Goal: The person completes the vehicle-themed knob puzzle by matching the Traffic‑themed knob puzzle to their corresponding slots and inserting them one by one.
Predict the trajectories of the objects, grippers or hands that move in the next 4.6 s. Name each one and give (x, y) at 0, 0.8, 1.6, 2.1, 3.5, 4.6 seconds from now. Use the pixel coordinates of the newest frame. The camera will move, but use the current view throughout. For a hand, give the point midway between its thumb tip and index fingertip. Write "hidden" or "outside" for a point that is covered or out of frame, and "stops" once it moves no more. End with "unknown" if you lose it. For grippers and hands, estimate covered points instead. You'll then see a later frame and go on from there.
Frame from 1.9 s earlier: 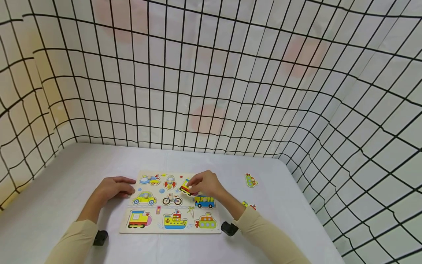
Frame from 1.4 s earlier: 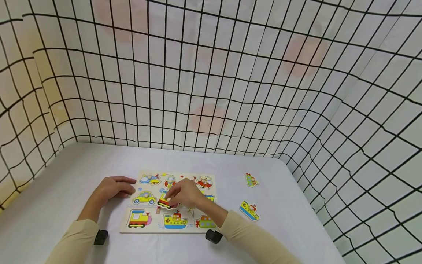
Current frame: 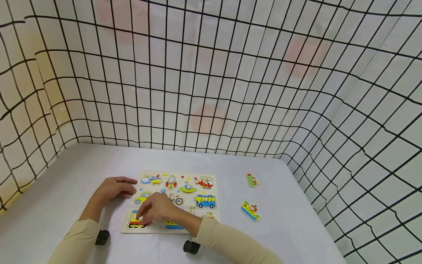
right hand: (143, 220) (153, 209) (195, 189) (223, 184) (254, 208) (251, 205)

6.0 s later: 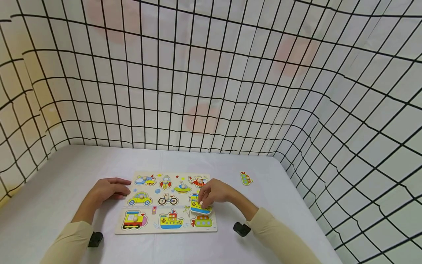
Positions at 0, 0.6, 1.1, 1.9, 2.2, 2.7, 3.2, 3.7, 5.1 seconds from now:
yellow and blue ship puzzle piece: (201, 205) (181, 214) (172, 220) stops
right hand: (203, 204) (184, 211) (175, 217) (174, 219) (175, 215) (192, 194) (218, 173) (237, 167) (251, 175)

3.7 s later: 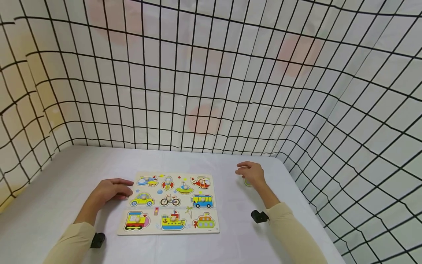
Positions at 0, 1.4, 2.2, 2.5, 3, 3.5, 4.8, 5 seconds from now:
green and yellow submarine puzzle piece: (248, 182) (248, 179) (248, 179) (248, 179) (246, 179) (236, 179) (213, 205) (210, 210)
right hand: (240, 168) (254, 176) (252, 178) (252, 178) (250, 178) (240, 177) (216, 203) (213, 207)

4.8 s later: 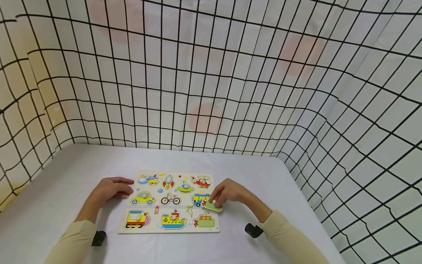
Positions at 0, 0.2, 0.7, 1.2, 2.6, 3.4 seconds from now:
green and yellow submarine puzzle piece: (213, 205) (210, 209) (207, 217) (205, 221) stops
right hand: (216, 202) (213, 206) (210, 214) (207, 218) (207, 219) (230, 179)

